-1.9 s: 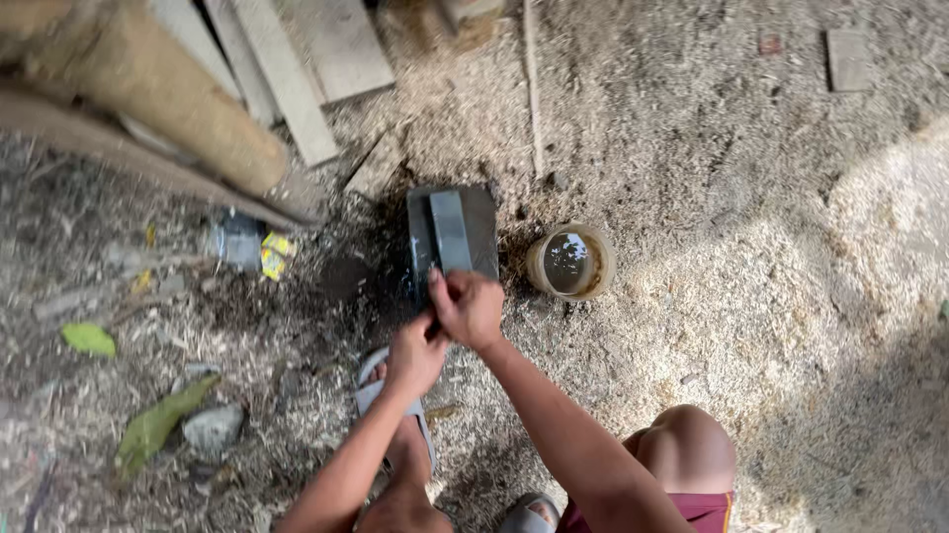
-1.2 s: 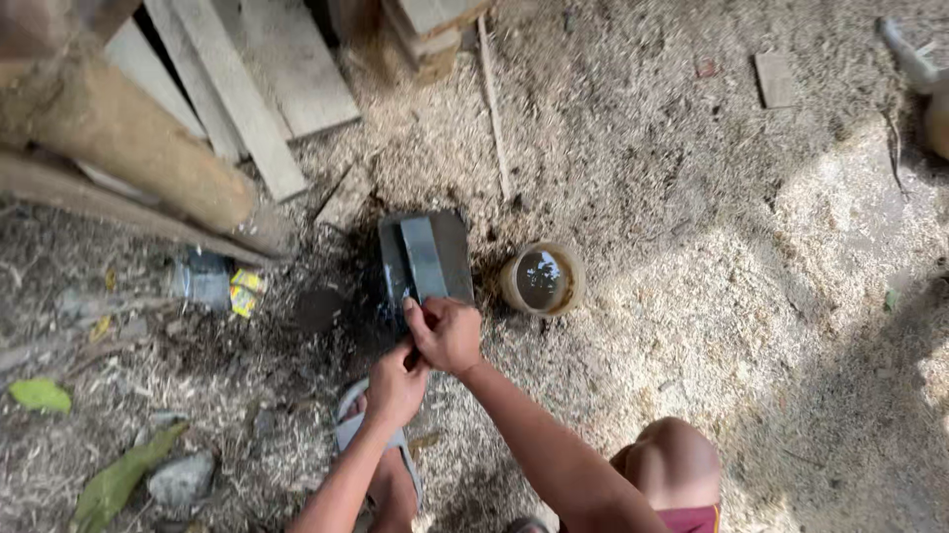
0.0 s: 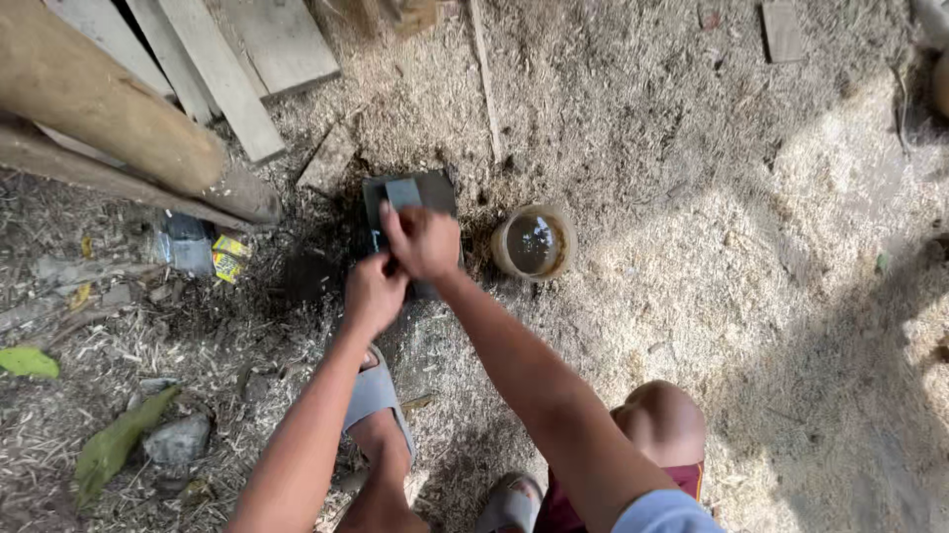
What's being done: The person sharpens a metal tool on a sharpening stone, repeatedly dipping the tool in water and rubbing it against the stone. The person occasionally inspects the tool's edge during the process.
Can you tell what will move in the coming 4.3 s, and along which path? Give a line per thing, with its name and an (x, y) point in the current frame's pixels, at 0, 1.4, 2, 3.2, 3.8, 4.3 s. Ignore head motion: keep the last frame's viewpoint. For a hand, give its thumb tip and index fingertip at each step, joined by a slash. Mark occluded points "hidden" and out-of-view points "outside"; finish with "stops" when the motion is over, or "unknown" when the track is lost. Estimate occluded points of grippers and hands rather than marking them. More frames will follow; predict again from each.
black metal blade holder with shiny blades: (391, 264) (391, 290) (393, 349) (397, 277) (404, 333) (398, 264)
left hand: (411, 291)/(406, 286) (409, 305)/(402, 300) (409, 322)/(403, 309) (416, 306)/(410, 300) (412, 295)/(409, 284) (415, 303)/(410, 299)
right hand: (386, 239)/(407, 263) (380, 248)/(400, 271) (379, 263)/(401, 285) (400, 252)/(416, 275) (393, 247)/(412, 272) (397, 236)/(409, 257)

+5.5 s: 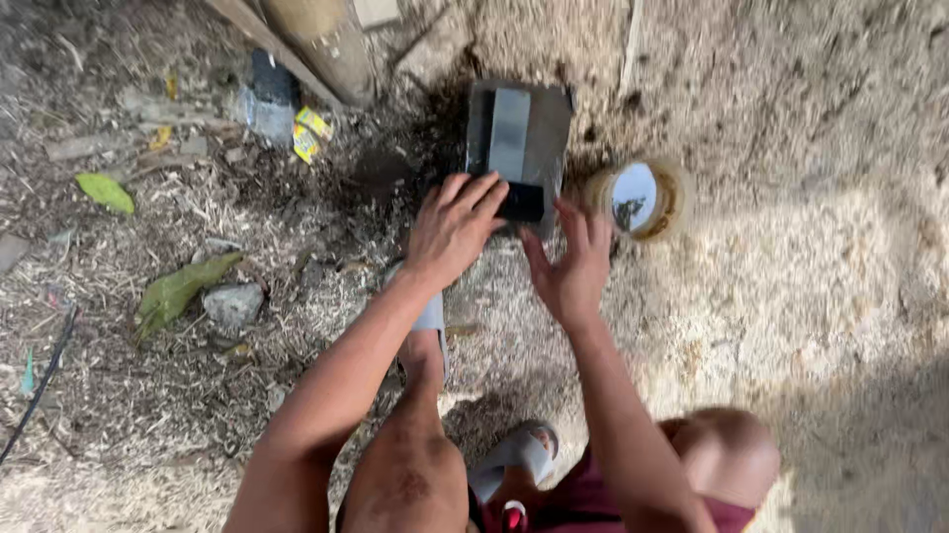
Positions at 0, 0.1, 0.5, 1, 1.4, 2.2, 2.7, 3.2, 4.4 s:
black metal blade holder with shiny blades: (512, 201) (509, 209) (493, 189) (497, 215) (499, 235) (484, 225) (509, 150) (489, 202) (498, 242)
left hand: (495, 232)/(494, 196) (491, 253)/(489, 217) (475, 236)/(478, 206) (516, 191)/(523, 164) (518, 169)/(522, 133) (479, 216)/(485, 181) (482, 194)/(483, 164) (478, 209)/(484, 171) (479, 226)/(487, 190)
right hand: (520, 236)/(546, 211) (508, 255)/(522, 224) (493, 219)/(493, 192) (518, 225)/(525, 206) (510, 216)/(522, 179) (491, 213)/(496, 187) (493, 189)/(501, 157) (489, 207)/(498, 173) (494, 216)/(495, 189)

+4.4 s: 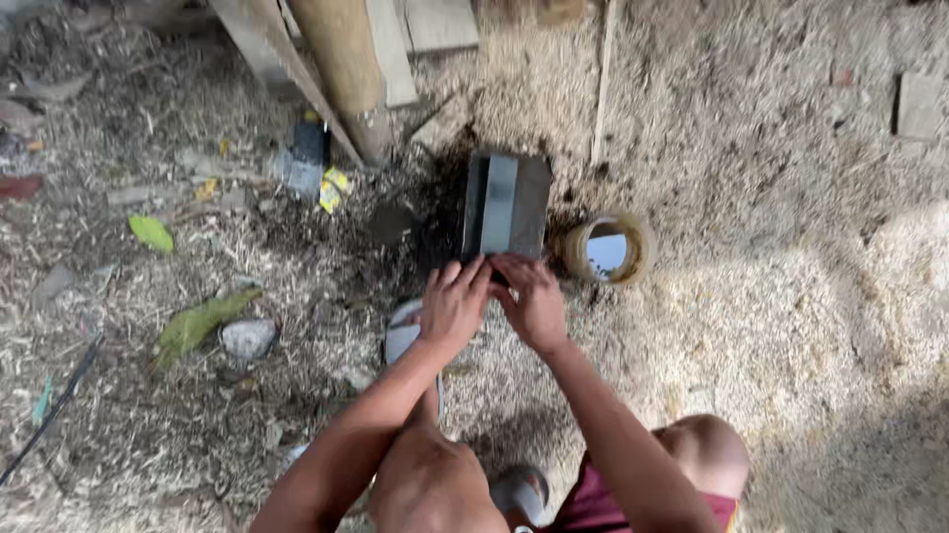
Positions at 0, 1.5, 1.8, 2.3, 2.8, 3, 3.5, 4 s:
black metal blade holder with shiny blades: (497, 277) (481, 276) (490, 260) (494, 252) (500, 217) (489, 269) (503, 213) (495, 239)
left hand: (479, 265)/(486, 233) (472, 265)/(478, 238) (478, 258)/(486, 228) (476, 259)/(486, 230) (474, 257)/(481, 229) (473, 258)/(483, 227) (482, 246)/(489, 219) (471, 264)/(480, 240)
right hand: (494, 252)/(495, 228) (481, 273)/(491, 243) (492, 251)/(498, 228) (491, 256)/(502, 231) (489, 242)/(497, 223) (485, 245)/(491, 226) (494, 239)/(499, 214) (490, 259)/(494, 238)

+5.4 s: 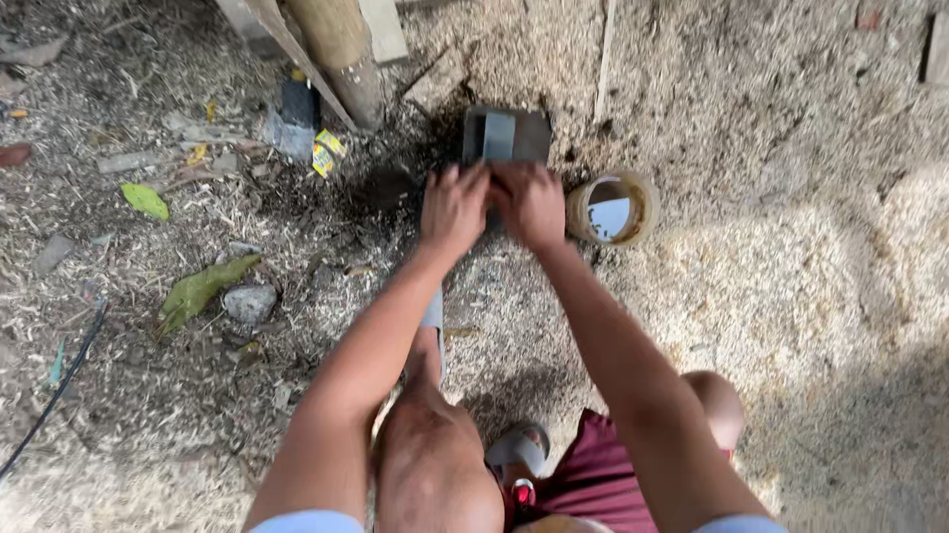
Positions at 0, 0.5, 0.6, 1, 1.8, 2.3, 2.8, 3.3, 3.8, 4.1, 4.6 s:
black metal blade holder with shiny blades: (492, 185) (494, 203) (491, 241) (492, 236) (492, 233) (496, 191) (499, 202) (497, 234) (497, 189) (493, 223) (494, 179)
right hand: (491, 205)/(495, 182) (494, 208)/(494, 190) (489, 223)/(490, 199) (497, 215)/(498, 189) (485, 221)/(489, 194) (489, 206)/(490, 186) (498, 206)/(498, 181) (492, 214)/(498, 188) (489, 222)/(492, 198) (487, 224)/(493, 199) (483, 210)/(493, 183)

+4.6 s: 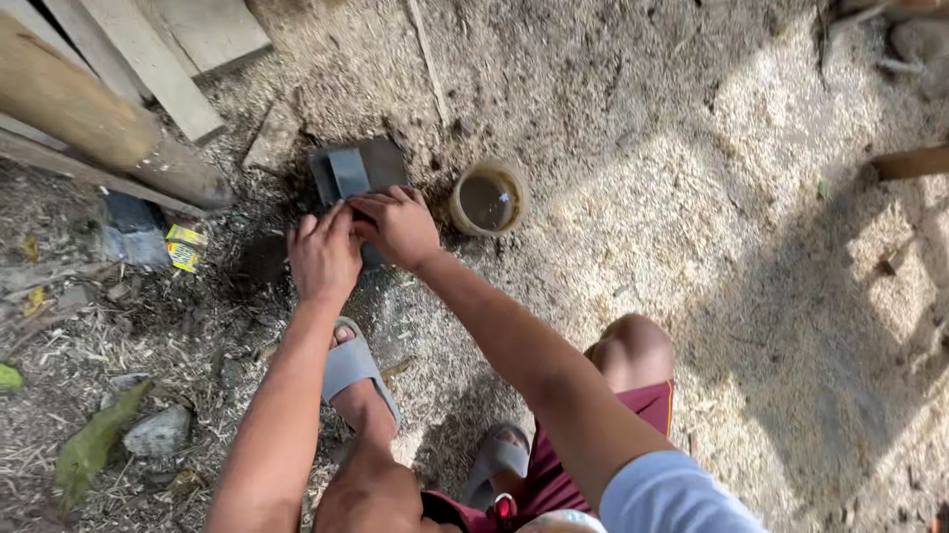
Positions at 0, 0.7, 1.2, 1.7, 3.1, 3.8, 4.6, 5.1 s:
black metal blade holder with shiny blades: (359, 218) (374, 212) (363, 255) (375, 254) (414, 257) (406, 253) (384, 264) (378, 275)
left hand: (360, 261)/(355, 231) (368, 248)/(381, 241) (360, 272)/(335, 242) (375, 277)/(351, 250) (417, 275)/(394, 240) (406, 270)/(387, 239) (346, 258)/(354, 247) (346, 266)/(359, 258)
right hand: (359, 251)/(359, 221) (413, 243)/(418, 212) (387, 256)/(377, 238) (408, 212)/(380, 235) (438, 214)/(418, 244) (437, 223)/(418, 239) (395, 286)/(400, 249) (396, 295)/(401, 259)

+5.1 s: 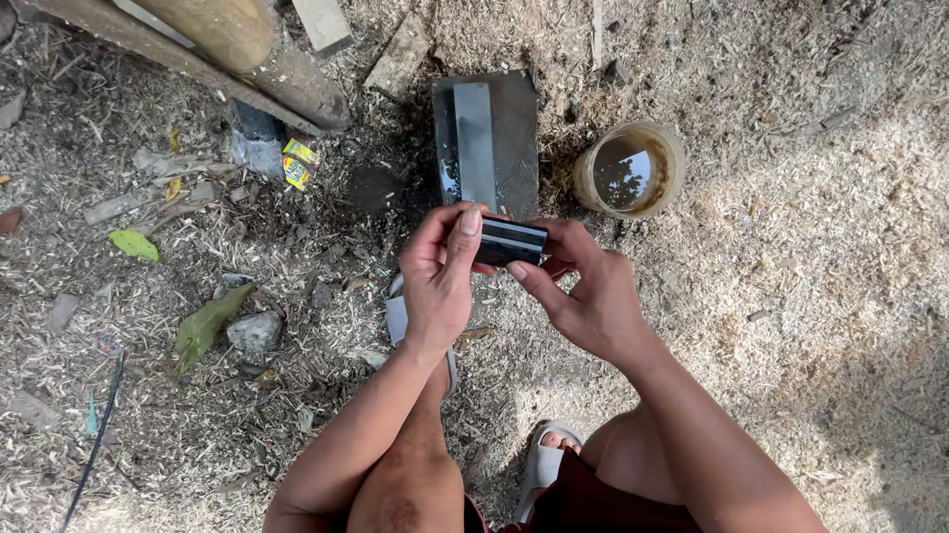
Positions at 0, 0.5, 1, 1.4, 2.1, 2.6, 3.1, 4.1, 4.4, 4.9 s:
black metal blade holder with shiny blades: (501, 241) (549, 231) (636, 187) (653, 191) (697, 202) (698, 194) (695, 191) (689, 183) (676, 173) (656, 172)
left hand: (469, 223)/(485, 213) (549, 237)/(538, 205) (632, 194)/(640, 169) (589, 185)/(585, 167) (705, 217)/(728, 177) (703, 210)/(696, 171) (702, 205)/(694, 170) (689, 196)/(683, 166) (669, 158)/(668, 154) (646, 136)/(650, 154)
right hand: (516, 271)/(533, 228) (575, 259)/(595, 214) (753, 241)/(750, 216) (735, 238)/(715, 228) (744, 179)/(698, 175) (764, 166)/(704, 177) (751, 168)/(706, 176) (740, 169)/(700, 169) (702, 185)/(691, 159) (670, 194)/(679, 160)

